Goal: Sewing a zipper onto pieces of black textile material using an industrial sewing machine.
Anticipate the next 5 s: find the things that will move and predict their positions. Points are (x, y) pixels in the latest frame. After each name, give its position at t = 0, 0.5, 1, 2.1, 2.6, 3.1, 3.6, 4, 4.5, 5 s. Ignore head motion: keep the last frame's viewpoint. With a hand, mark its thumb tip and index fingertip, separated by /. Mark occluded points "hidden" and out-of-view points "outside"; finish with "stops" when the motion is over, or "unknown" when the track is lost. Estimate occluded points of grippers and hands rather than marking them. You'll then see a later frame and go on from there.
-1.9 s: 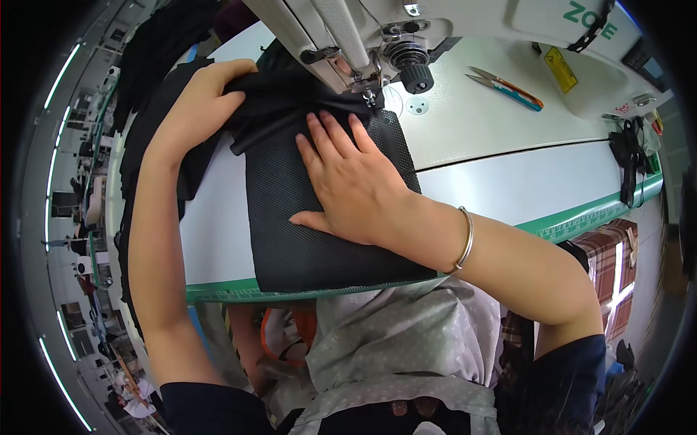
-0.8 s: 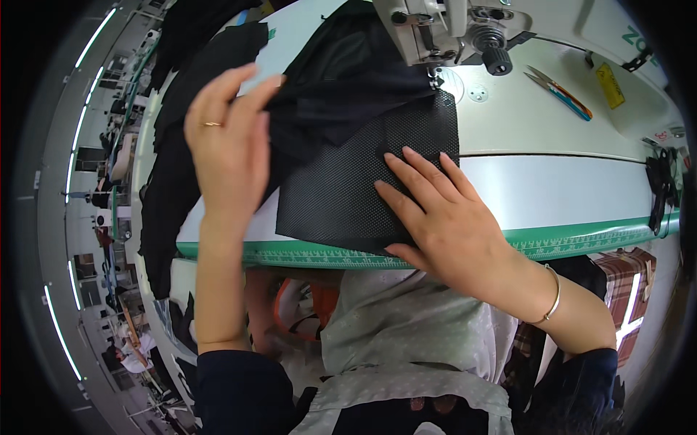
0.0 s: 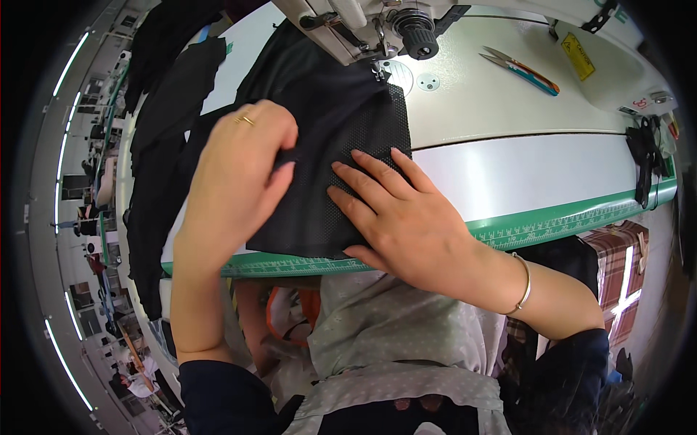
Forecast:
black fabric piece with mesh lining and zipper: (310, 125) (303, 118) (308, 132) (296, 143) (291, 138) (305, 134) (313, 137) (310, 132) (296, 128) (291, 115)
left hand: (290, 163)/(290, 142) (341, 175)/(345, 163) (378, 182)/(384, 167) (372, 146)/(380, 99) (375, 124)/(375, 90) (396, 204)/(382, 170) (399, 195)/(400, 185) (404, 190)/(400, 184) (401, 190)/(400, 131) (395, 173)/(398, 113)
right hand: (352, 250)/(339, 191) (402, 242)/(383, 189) (414, 232)/(405, 215) (423, 145)/(406, 117) (425, 130)/(404, 106) (453, 167)/(448, 147) (442, 227)/(429, 184) (442, 222)/(434, 184) (443, 222)/(437, 189) (449, 201)/(437, 162)

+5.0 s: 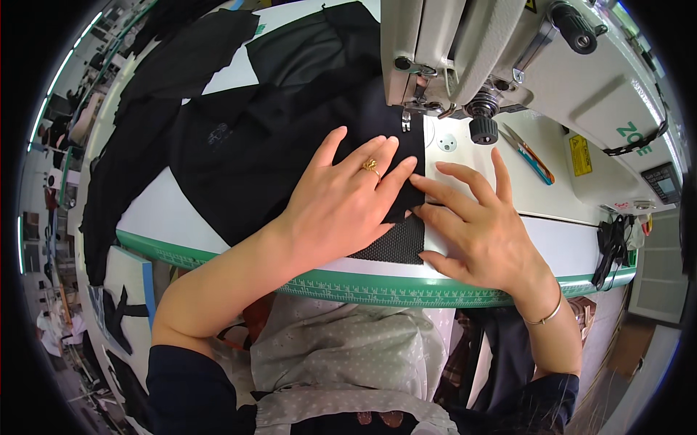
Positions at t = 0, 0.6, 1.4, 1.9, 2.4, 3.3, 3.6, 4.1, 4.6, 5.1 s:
black fabric piece with mesh lining and zipper: (305, 125) (305, 113) (318, 115) (309, 115) (302, 103) (310, 108) (307, 106) (310, 112) (298, 104) (313, 123)
left hand: (385, 213)/(409, 160) (389, 188)/(409, 140) (387, 183)/(399, 175) (381, 194)/(401, 166) (388, 177)/(400, 144) (372, 162)/(355, 151) (375, 152)/(379, 137) (362, 151)/(370, 132) (357, 137)/(351, 123) (310, 193)/(307, 162)
right hand: (429, 254)/(430, 216) (428, 229)/(426, 191) (432, 229)/(430, 197) (427, 222)/(416, 171) (426, 209)/(421, 159) (418, 175)/(413, 168) (415, 174)/(411, 168) (415, 177)/(415, 176) (416, 177)/(414, 176) (421, 174)/(417, 170)

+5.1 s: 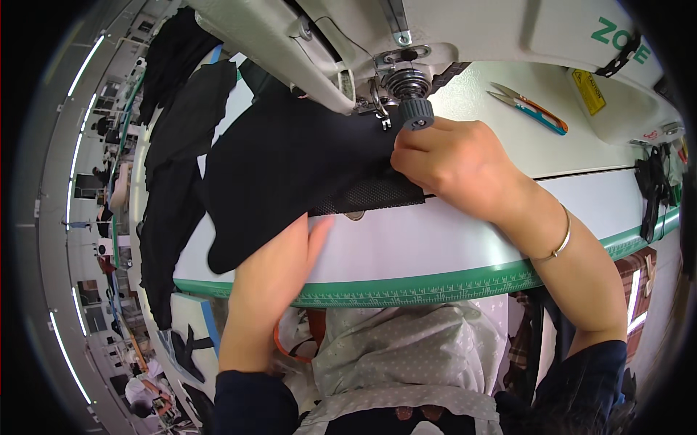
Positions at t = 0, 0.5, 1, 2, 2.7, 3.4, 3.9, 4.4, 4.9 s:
black fabric piece with mesh lining and zipper: (300, 152) (283, 144) (294, 146) (287, 139) (289, 128) (289, 126) (288, 124) (285, 119) (276, 122)
left hand: (320, 214)/(310, 187) (367, 171)/(374, 157) (378, 183)/(383, 172) (381, 168)/(385, 156) (376, 157)/(377, 151) (370, 164)/(376, 148) (375, 157)/(377, 145) (365, 147)/(373, 133) (370, 121)/(360, 121)
right hand: (418, 166)/(413, 164) (424, 169)/(427, 160) (437, 209)/(420, 187) (430, 179)/(410, 149) (436, 186)/(414, 160) (431, 182)/(412, 153) (429, 177)/(411, 149) (426, 165)/(411, 141) (430, 158)/(405, 134)

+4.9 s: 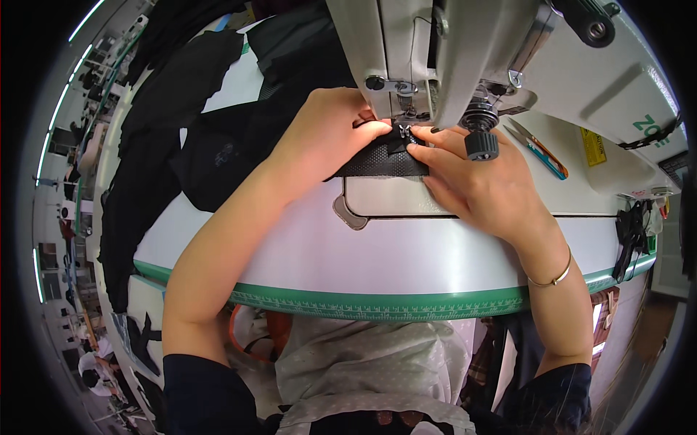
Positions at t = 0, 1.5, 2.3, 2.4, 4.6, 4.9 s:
black fabric piece with mesh lining and zipper: (285, 107) (293, 109) (289, 108) (287, 109) (367, 91) (368, 91)
orange and teal thread snips: (539, 150) (539, 150) (539, 150) (539, 150) (492, 166) (474, 173)
left hand: (383, 128)/(371, 125) (370, 147)/(384, 130) (369, 147)/(385, 130) (370, 146)/(386, 130) (340, 163)/(367, 137) (374, 155)/(384, 144)
right hand: (437, 177)/(420, 150) (434, 175)/(423, 153) (439, 175)/(422, 148) (437, 175)/(423, 150) (524, 162)/(513, 146) (508, 190)/(502, 164)

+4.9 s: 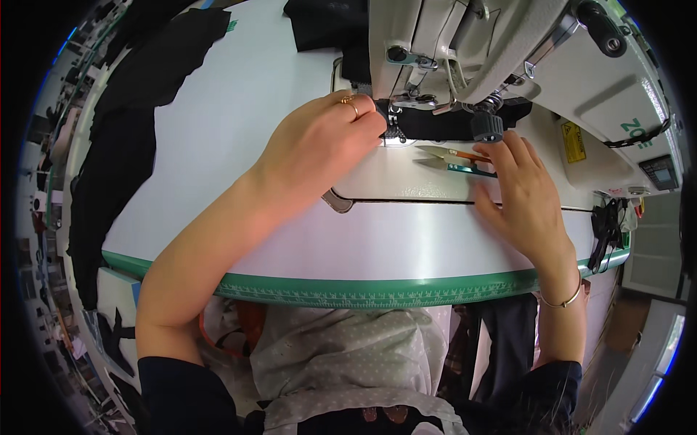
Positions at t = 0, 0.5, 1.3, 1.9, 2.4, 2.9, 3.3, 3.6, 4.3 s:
black fabric piece with mesh lining and zipper: (359, 74) (361, 73) (390, 107) (390, 110) (391, 114) (390, 113) (390, 113) (389, 115) (361, 76)
orange and teal thread snips: (460, 161) (455, 144) (421, 139) (422, 141) (419, 135) (417, 135) (417, 136) (417, 137) (562, 187)
left hand: (359, 139)/(371, 128) (370, 123)/(368, 115) (378, 107)/(381, 97) (379, 106)/(381, 96) (383, 103)/(375, 96) (382, 103)/(368, 99) (379, 106)/(379, 92) (379, 106)/(379, 95) (358, 119)/(361, 84)
right hand: (491, 180)/(487, 154) (473, 167)/(470, 141) (430, 155)/(439, 141) (429, 154)/(440, 144) (427, 149)/(436, 138) (426, 148)/(435, 139) (425, 147)/(436, 141) (424, 150)/(437, 145) (504, 173)/(533, 132)

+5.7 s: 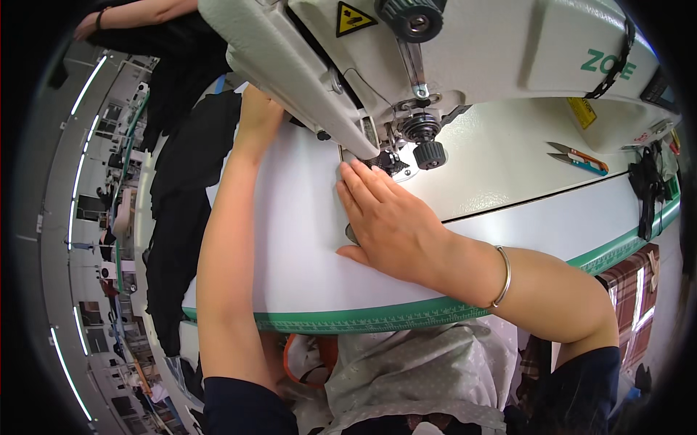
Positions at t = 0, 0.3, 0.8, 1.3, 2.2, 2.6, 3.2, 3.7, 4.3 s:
black fabric piece with mesh lining and zipper: (310, 125) (300, 126) (318, 111) (339, 82) (350, 88) (347, 87) (315, 111) (303, 130) (303, 129)
left hand: (300, 89)/(298, 82) (317, 85)/(314, 74) (325, 30)/(318, 23) (367, 109)/(371, 103) (361, 97)/(367, 94) (356, 98)/(362, 94) (319, 156)/(329, 149) (342, 187)/(348, 175) (340, 178)/(370, 156)
right hand: (340, 248)/(343, 182) (336, 246)/(336, 184) (350, 243)/(339, 189) (362, 238)/(348, 185) (370, 234)/(352, 183) (373, 234)/(353, 183) (358, 233)/(344, 178) (346, 230)/(353, 189) (427, 195)/(408, 177)

